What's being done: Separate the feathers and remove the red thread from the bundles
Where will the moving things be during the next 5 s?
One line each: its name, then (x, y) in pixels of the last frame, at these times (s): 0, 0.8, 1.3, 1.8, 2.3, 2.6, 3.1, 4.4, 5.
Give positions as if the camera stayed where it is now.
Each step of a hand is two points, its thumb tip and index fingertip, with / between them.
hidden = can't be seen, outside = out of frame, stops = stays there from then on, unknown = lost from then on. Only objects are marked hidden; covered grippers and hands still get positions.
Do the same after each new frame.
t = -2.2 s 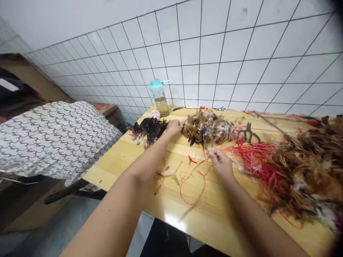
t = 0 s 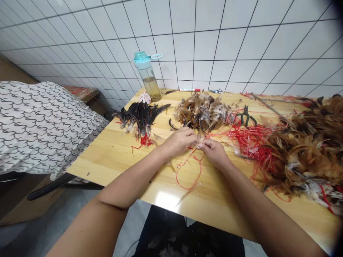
small bunch of brown feathers: (200, 139) (201, 137) (197, 138) (197, 138) (199, 138) (201, 135) (202, 135) (203, 134) (205, 132)
thin curved dark feather: (171, 125) (171, 125) (171, 125) (171, 125) (171, 125) (171, 125) (171, 115) (189, 125) hidden
left hand: (194, 141)/(197, 144) (197, 139)/(196, 139) (202, 144)/(199, 141) (198, 143)/(200, 141) (189, 132)/(192, 131) (163, 121)/(168, 120) (170, 119)/(169, 120) (186, 125)/(183, 127) (196, 137)/(192, 139)
right hand: (199, 145)/(198, 149) (201, 143)/(202, 147) (199, 145)/(200, 150) (196, 146)/(199, 150) (198, 144)/(201, 149) (200, 142)/(201, 147) (200, 142)/(202, 148) (202, 140)/(203, 145) (203, 138)/(206, 144)

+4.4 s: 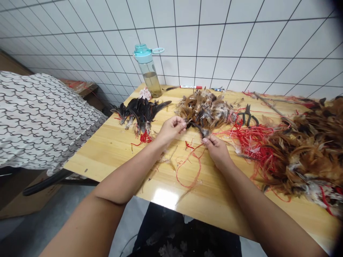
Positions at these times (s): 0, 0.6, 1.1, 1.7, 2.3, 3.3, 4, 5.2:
small bunch of brown feathers: (205, 132) (207, 130) (203, 133) (201, 134) (201, 135) (205, 134) (204, 133) (212, 128)
left hand: (188, 123)/(184, 125) (197, 136)/(194, 137) (201, 141)/(197, 141) (202, 142)/(198, 140) (199, 133)/(194, 137) (164, 108)/(159, 115) (178, 101)/(179, 95) (170, 109)/(170, 105)
right hand: (203, 139)/(204, 144) (205, 137)/(207, 143) (202, 139)/(203, 144) (201, 141)/(203, 146) (200, 143)/(203, 148) (203, 140)/(204, 145) (203, 140)/(203, 146) (210, 134)/(210, 140)

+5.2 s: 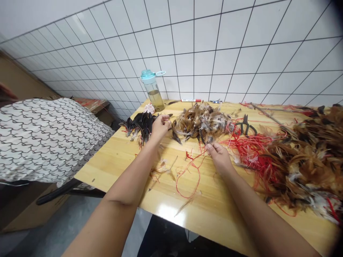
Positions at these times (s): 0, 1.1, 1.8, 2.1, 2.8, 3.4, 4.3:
left hand: (170, 122)/(170, 118) (186, 134)/(190, 133) (205, 143)/(197, 136) (206, 144)/(198, 135) (201, 155)/(204, 157) (199, 137)/(197, 137) (192, 133)/(192, 131)

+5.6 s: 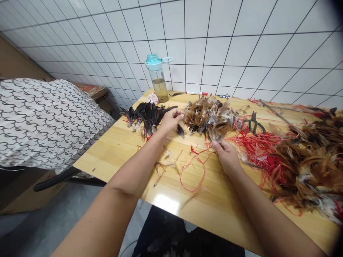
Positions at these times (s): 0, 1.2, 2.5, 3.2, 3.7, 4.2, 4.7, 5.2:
left hand: (183, 116)/(184, 116) (202, 127)/(198, 128) (186, 122)/(188, 123) (189, 131)/(192, 133) (192, 135)/(190, 133) (197, 137)/(198, 139) (206, 140)/(204, 143) (179, 115)/(182, 115)

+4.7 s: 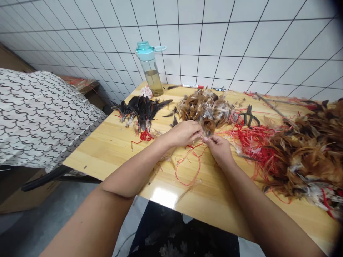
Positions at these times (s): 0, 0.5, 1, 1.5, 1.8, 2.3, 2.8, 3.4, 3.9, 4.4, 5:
small bunch of brown feathers: (207, 130) (208, 129) (207, 129) (208, 129) (208, 128) (209, 128) (211, 128) (216, 126) (216, 127) (211, 128) (212, 127)
broad black feather: (174, 121) (174, 121) (174, 121) (174, 121) (174, 121) (174, 121) (184, 122) (194, 136) stops
light brown feather: hidden hidden hidden hidden (182, 113) (187, 119) (188, 107) (220, 119) hidden hidden hidden
left hand: (201, 134)/(200, 136) (174, 109)/(177, 109) (166, 108)/(170, 108) (175, 110)/(177, 112) (179, 112)/(179, 113) (182, 118)/(185, 117) (186, 104)/(184, 107) (213, 126)/(208, 128) (209, 128)/(209, 130) (203, 120)/(213, 114) (193, 113)/(196, 114)
right hand: (203, 138)/(207, 144) (204, 137)/(208, 143) (205, 137)/(208, 143) (205, 137)/(209, 144) (205, 136)/(210, 144) (205, 136)/(208, 143) (207, 135)/(209, 141) (210, 132)/(210, 139) (208, 134)/(211, 140) stops

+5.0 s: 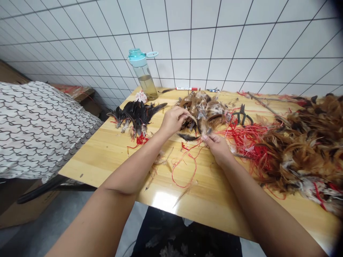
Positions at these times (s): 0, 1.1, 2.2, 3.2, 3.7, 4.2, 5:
left hand: (187, 116)/(190, 116) (202, 134)/(202, 132) (172, 116)/(175, 117) (192, 122)/(188, 121) (207, 134)/(200, 132) (207, 138)/(201, 133) (206, 135)/(201, 132)

